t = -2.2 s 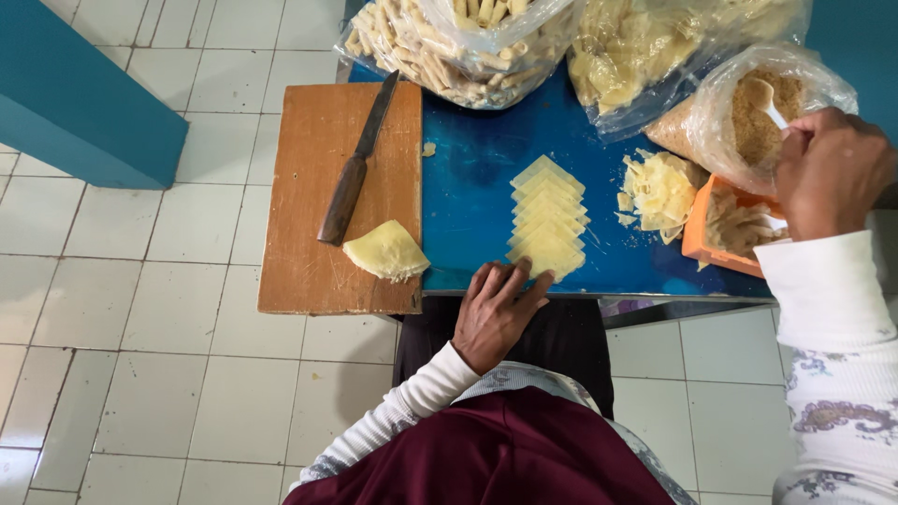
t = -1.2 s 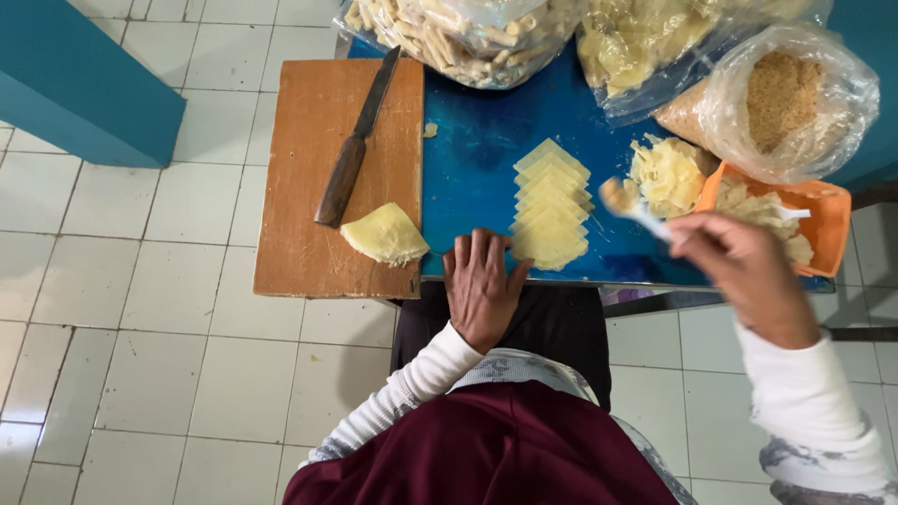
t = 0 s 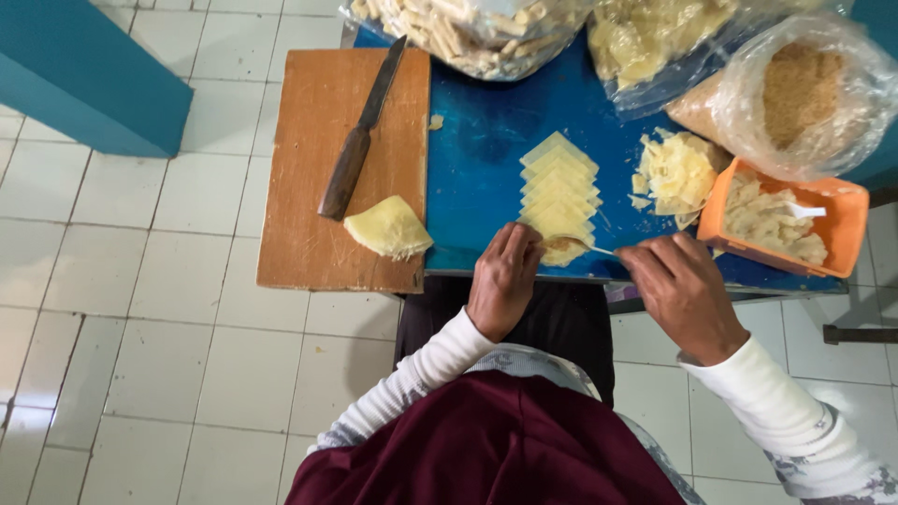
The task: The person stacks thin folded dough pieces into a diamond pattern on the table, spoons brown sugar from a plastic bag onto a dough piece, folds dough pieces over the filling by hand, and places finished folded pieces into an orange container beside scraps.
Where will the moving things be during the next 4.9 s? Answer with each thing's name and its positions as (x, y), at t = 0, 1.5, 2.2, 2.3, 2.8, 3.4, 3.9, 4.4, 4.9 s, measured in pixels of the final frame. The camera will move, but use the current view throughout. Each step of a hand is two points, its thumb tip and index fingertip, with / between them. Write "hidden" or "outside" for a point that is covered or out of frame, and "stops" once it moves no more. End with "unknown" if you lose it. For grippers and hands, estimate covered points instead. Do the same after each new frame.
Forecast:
white plastic spoon: (586, 247) (791, 128) stops
thin yellow dough wrapper: (558, 241) (557, 245) (552, 250) (553, 250) (552, 240) (553, 233) (553, 235) (554, 233) (550, 225)
left hand: (538, 249)/(533, 242) (540, 255)/(542, 237) (544, 266)/(542, 243) (542, 261)/(541, 244) (545, 267)/(541, 251) (542, 238)/(543, 233) (547, 249)/(545, 239) (544, 242)/(544, 235) (542, 255)/(542, 234)
right hand: (630, 264)/(625, 248) (568, 269)/(578, 234) (560, 263)/(559, 242) (561, 270)/(559, 243) (561, 240)/(559, 235) (559, 237)/(557, 229) (559, 243)/(561, 233) (558, 239)/(557, 232) (578, 238)/(552, 206)

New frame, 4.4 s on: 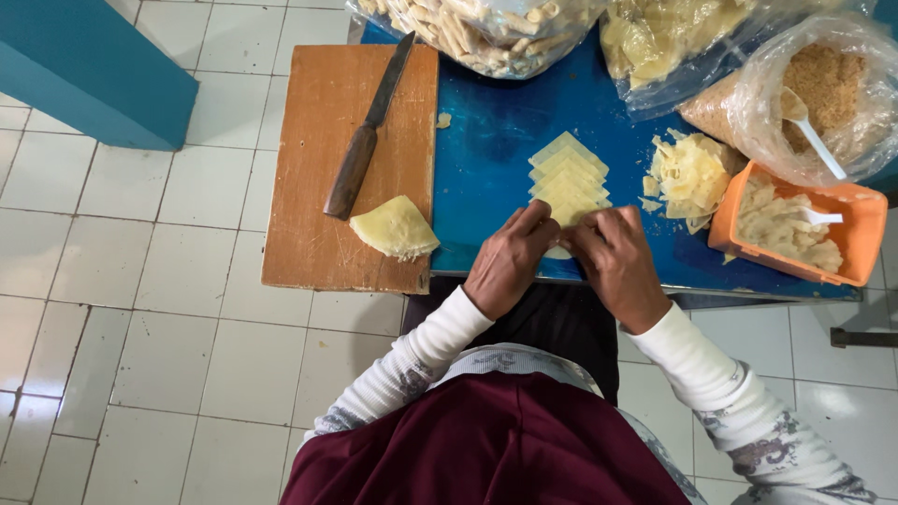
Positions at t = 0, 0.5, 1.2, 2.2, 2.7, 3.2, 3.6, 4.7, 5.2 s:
white plastic spoon: (808, 132) (808, 132) (808, 132) (792, 130) (813, 129) (805, 147) (713, 175) (590, 230) (590, 228)
thin yellow dough wrapper: (561, 234) (557, 226) (571, 169) hidden hidden hidden hidden hidden hidden
left hand: (550, 243)/(551, 236) (548, 257)/(548, 235) (554, 277)/(557, 241) (523, 251)/(522, 252) (524, 239)/(516, 240) (530, 240)/(524, 244) (532, 241)/(528, 231) (537, 242)/(556, 223) (535, 238)/(543, 220)
right hand: (565, 240)/(564, 234) (585, 240)/(559, 207) (579, 174)/(576, 120) (817, 165)/(828, 167) (841, 172)/(839, 170) (837, 170)/(833, 162) (752, 199)/(740, 184) (618, 231)/(619, 224) (620, 229)/(618, 220)

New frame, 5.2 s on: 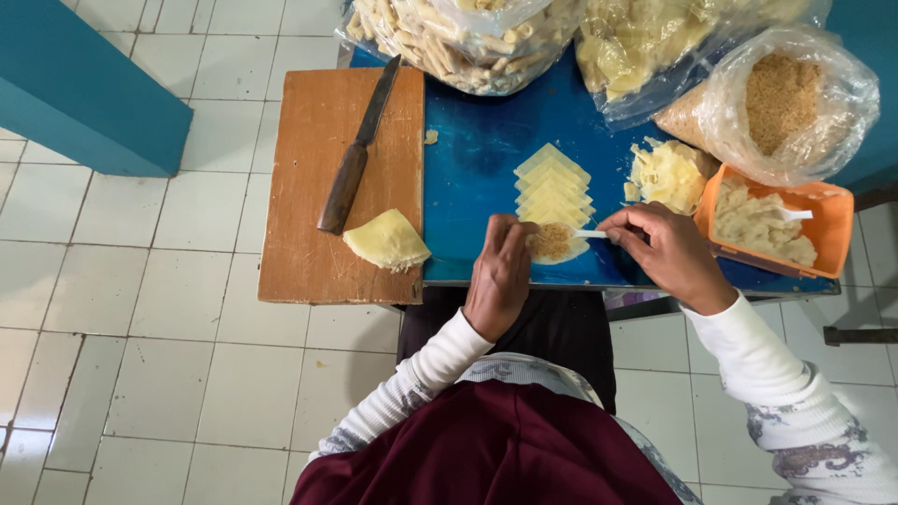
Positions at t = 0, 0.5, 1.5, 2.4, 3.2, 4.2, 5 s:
white plastic spoon: (578, 234) (788, 141) (776, 154) stops
left hand: (526, 246)/(533, 228) (527, 249)/(521, 243) (529, 248)/(522, 249) (548, 250)/(547, 241) (543, 241)/(543, 238) (540, 230)/(542, 232) (547, 244)/(543, 231)
right hand: (607, 234)/(605, 225) (832, 158)/(821, 152) (584, 243)/(591, 239) (572, 236)/(572, 231) (566, 241)/(565, 234) (572, 242)/(569, 222) (558, 236)/(556, 226)

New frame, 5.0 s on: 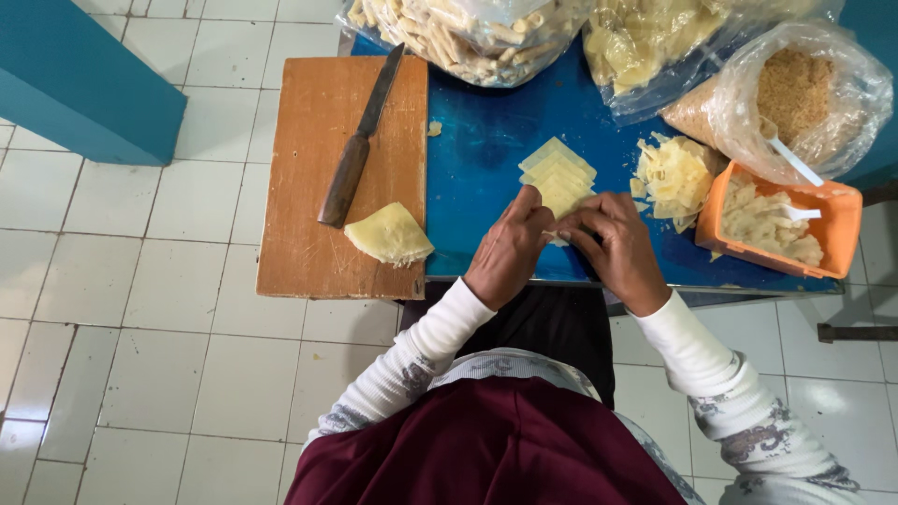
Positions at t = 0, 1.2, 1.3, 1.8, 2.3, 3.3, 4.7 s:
thin yellow dough wrapper: (556, 229) (549, 231) (548, 231) (548, 231) (551, 204) hidden hidden
left hand: (549, 239)/(546, 227) (522, 275)/(536, 238) (521, 276)/(537, 239) (522, 275)/(536, 238) (523, 273)/(536, 239) (528, 272)/(541, 246) (527, 228)/(523, 233)
right hand: (561, 232)/(559, 221) (561, 233)/(557, 223) (561, 233)/(557, 223) (563, 235)/(558, 223) (585, 207)/(554, 175) outside (835, 178)/(831, 168)

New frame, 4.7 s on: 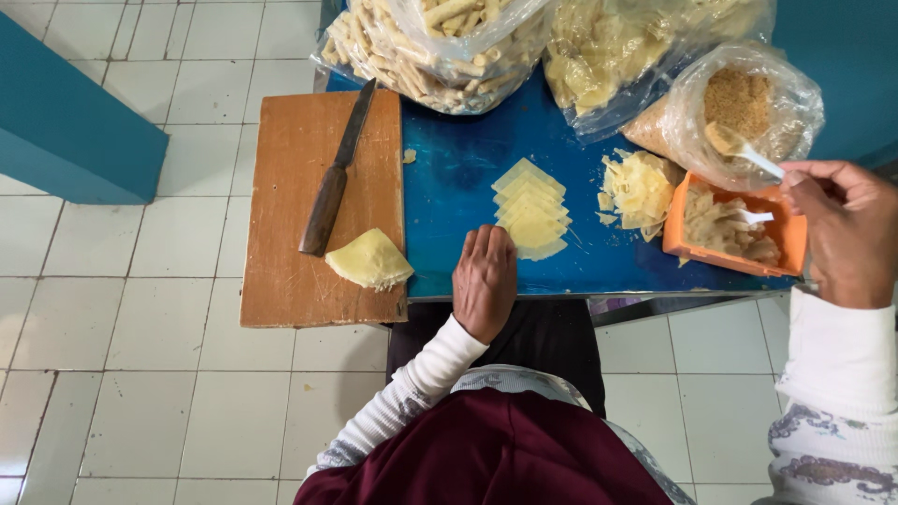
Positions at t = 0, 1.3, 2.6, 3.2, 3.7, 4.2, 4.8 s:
white plastic spoon: (748, 151) (601, 216) (734, 159) stops
left hand: (507, 245)/(504, 250) (514, 247)/(514, 226) (534, 263)/(528, 234) (529, 250)/(527, 239) (519, 237)/(525, 232) (532, 238)/(528, 233) (530, 228)/(522, 222)
right hand: (790, 180)/(786, 171) (642, 227)/(643, 225) (557, 248)/(557, 233) (552, 231)/(554, 225) (545, 242)/(541, 231) (544, 240)/(547, 231) (542, 233)/(544, 222)

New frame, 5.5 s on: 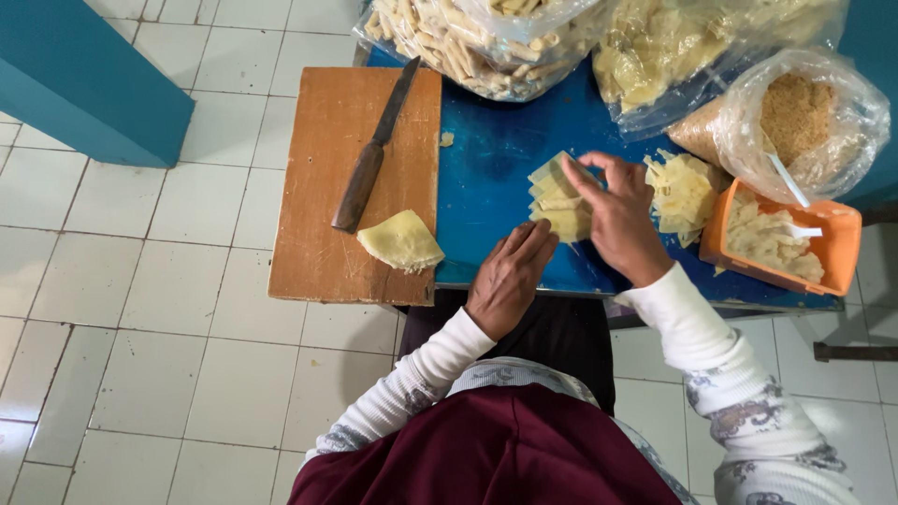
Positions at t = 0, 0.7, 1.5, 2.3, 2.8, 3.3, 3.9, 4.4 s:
white plastic spoon: (782, 171) (777, 169) (772, 167) (799, 163) (658, 191) (587, 220) (587, 222) (618, 205)
left hand: (543, 260)/(553, 235) (547, 260)/(559, 235) (543, 248)/(537, 230) (542, 235)/(536, 223) (535, 234)/(531, 209) (532, 227)/(528, 224) (541, 220)/(538, 218) (542, 222)/(545, 210)
right hand: (588, 202)/(557, 164) outside (787, 199)/(804, 192) (829, 182)/(824, 176) (701, 216)/(689, 201) (623, 226)/(618, 218) (629, 224)/(618, 221) (659, 214)/(656, 206)

